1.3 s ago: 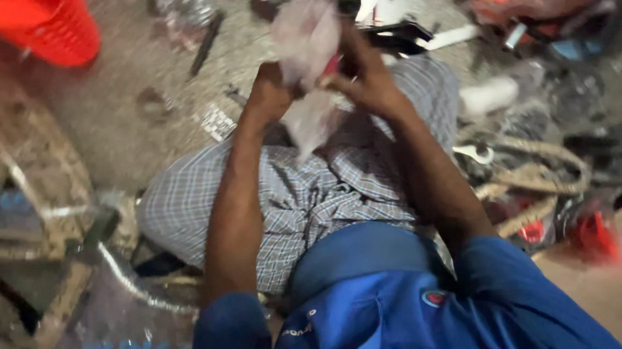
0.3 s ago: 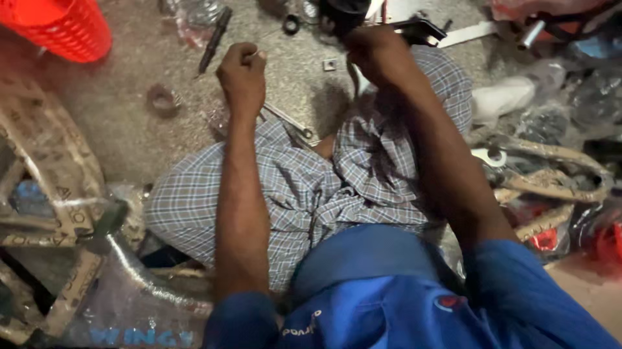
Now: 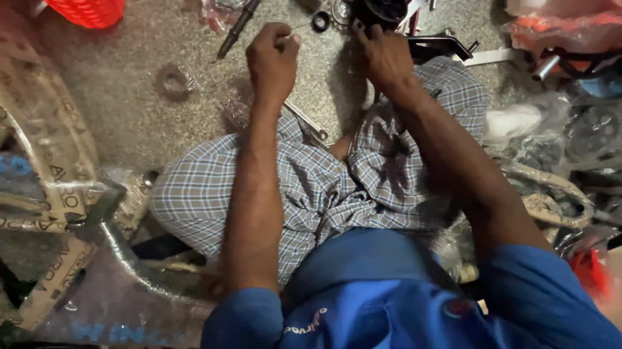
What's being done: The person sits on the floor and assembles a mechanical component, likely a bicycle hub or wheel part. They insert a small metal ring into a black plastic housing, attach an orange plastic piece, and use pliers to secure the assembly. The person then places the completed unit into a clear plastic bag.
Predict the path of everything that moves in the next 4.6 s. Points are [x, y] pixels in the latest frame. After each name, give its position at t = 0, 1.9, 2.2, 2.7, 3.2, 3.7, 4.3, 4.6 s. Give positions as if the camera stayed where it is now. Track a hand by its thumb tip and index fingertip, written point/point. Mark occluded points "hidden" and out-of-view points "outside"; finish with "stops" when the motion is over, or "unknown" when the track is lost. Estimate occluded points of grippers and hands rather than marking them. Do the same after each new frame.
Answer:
small clear washer packet: [291, 41] [293, 34] [298, 29] [303, 36] [308, 43] [308, 37] [310, 50] [305, 49]
left hand: [296, 38]/[288, 31] [295, 36]/[293, 25] [290, 33]/[292, 23] [300, 41]/[300, 33] [300, 42]/[303, 39] [304, 42]/[304, 42] [309, 40]/[310, 28] [302, 36]/[297, 18]

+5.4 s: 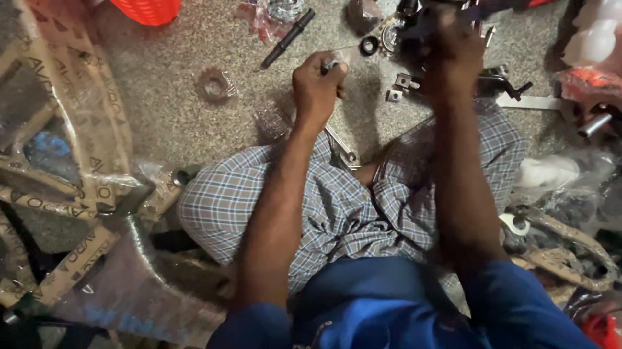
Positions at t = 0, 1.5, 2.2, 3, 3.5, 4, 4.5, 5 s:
small clear washer packet: [332, 65] [344, 69] [324, 66] [345, 76] [350, 73] [346, 74] [349, 77] [339, 73]
knife with steel blade: [481, 12] [372, 112] [461, 18] [446, 28] stops
left hand: [343, 68]/[341, 61] [341, 65]/[346, 56] [325, 61]/[330, 56] [340, 64]/[348, 66] [350, 79]/[347, 61] [345, 79]/[337, 73] [345, 81]/[338, 79] [338, 74]/[330, 78]
right hand: [450, 19]/[446, 25] [352, 76]/[352, 71] [450, 30]/[455, 26] [354, 71]/[355, 68] [364, 55]/[356, 50] [354, 66]/[352, 55] [362, 56]/[346, 63] [350, 65]/[341, 66]

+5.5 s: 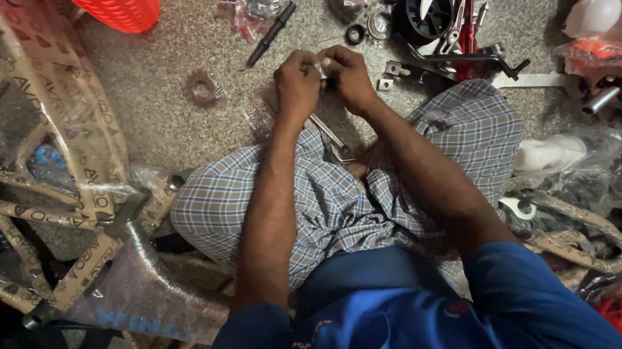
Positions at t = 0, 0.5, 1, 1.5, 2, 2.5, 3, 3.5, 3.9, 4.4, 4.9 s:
small clear washer packet: [320, 69] [319, 65] [321, 65] [321, 61] [314, 63] [288, 48] [310, 64] [317, 46] [307, 54] [308, 58] [273, 41]
left hand: [314, 67]/[313, 57] [307, 64]/[307, 58] [312, 63]/[314, 63] [312, 57]/[311, 56] [303, 57]/[302, 54] [286, 53]/[280, 39] [305, 69]/[302, 55] [279, 48]/[283, 45] [301, 51]/[303, 48] [301, 56]/[302, 52] [267, 47]/[268, 45]
right hand: [324, 58]/[317, 59] [326, 66]/[319, 55] [330, 62]/[326, 53] [329, 57]/[326, 49] [336, 64]/[331, 57] [347, 46]/[346, 36] [318, 71]/[316, 53] [327, 43]/[325, 50] [319, 49]/[317, 56] [313, 64]/[312, 58] [355, 25]/[354, 22]

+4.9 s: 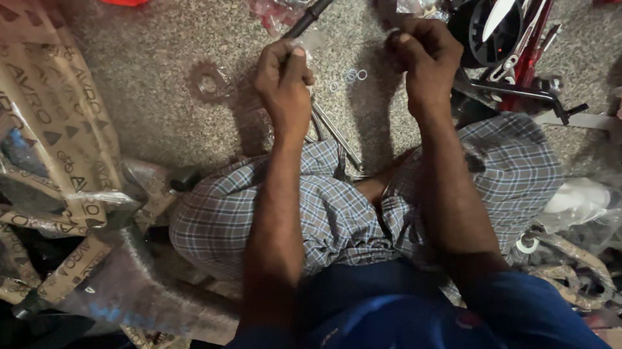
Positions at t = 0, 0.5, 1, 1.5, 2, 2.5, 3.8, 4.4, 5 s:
small clear washer packet: [305, 45] [345, 65] hidden hidden hidden hidden hidden hidden hidden
black plastic wheel: [488, 32] [488, 32] [488, 32] [488, 32] [474, 31] [356, 91] [359, 96] [347, 89] [338, 89]
left hand: [297, 51]/[298, 48] [344, 65]/[341, 59] [329, 61]/[325, 56] [333, 59]/[328, 55] [348, 60]/[348, 59] [318, 71]/[358, 51] [334, 85]/[362, 54] [341, 93]/[335, 45] [329, 92]/[335, 50]
right hand: [405, 36]/[405, 32] [361, 62]/[361, 48] [538, 97]/[543, 85] [474, 78]/[480, 65] [452, 72]/[463, 62] [389, 98]/[396, 91] [396, 97]/[408, 68] [358, 133]/[374, 85] [376, 129]/[391, 62]

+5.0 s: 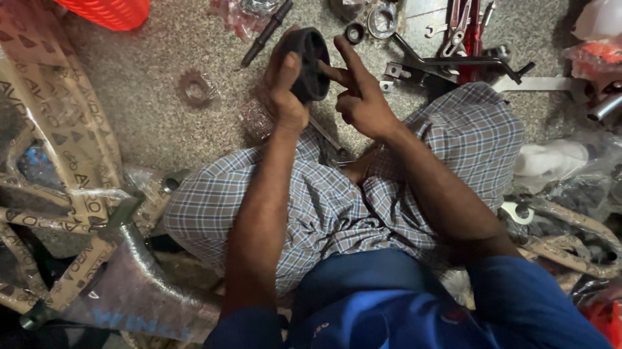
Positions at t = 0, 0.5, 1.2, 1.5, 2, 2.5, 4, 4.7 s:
black plastic wheel: [305, 65] [326, 76] [324, 73] [257, 45] [269, 45] [304, 53] [334, 69] [318, 64]
black metal spindle: [266, 34] [266, 34] [266, 34] [281, 38] [312, 46] [355, 57] [367, 37] [346, 113]
left hand: [292, 61]/[297, 31] [292, 52]/[328, 46] [298, 57]/[322, 46] [223, 46]/[244, 16] [215, 46]/[240, 8] [272, 49]/[292, 1] [302, 44]/[334, 32] [281, 52]/[317, 21]
right hand: [346, 100]/[346, 33] [337, 85]/[354, 32] [314, 100]/[329, 31] [296, 25]/outside [286, 50]/[279, 31] [361, 67]/[354, 47] [371, 53]/[361, 42] [365, 141]/[357, 113]

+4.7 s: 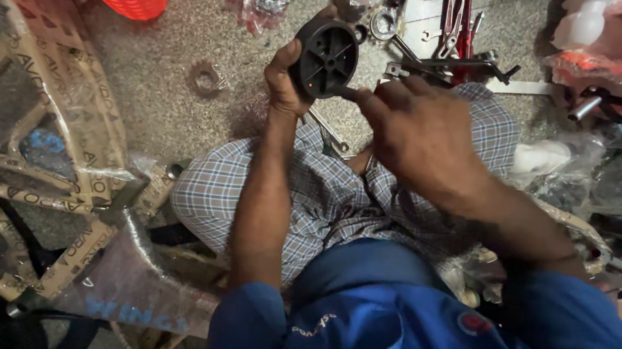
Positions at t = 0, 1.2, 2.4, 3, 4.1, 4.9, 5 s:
black plastic wheel: [326, 58] [343, 64] [345, 64] [321, 43] [326, 70] [280, 49] [275, 47]
orange hub cap: hidden [328, 67] [350, 67] [332, 46] [338, 72] [430, 36] [430, 36]
black metal spindle: [352, 95] [361, 53] [394, 27] outside outside stops
left hand: [293, 44]/[326, 20] [329, 64]/[330, 56] [325, 63]/[341, 43] [300, 35]/[311, 3] [325, 61]/[331, 21] [248, 38]/[259, 28] [249, 41]/[253, 33]
right hand: [369, 123]/[362, 97] [346, 75]/[349, 72] [386, 36]/[377, 46] [416, 16]/outside [327, 73]/[335, 49] [459, 14]/[457, 3] outside

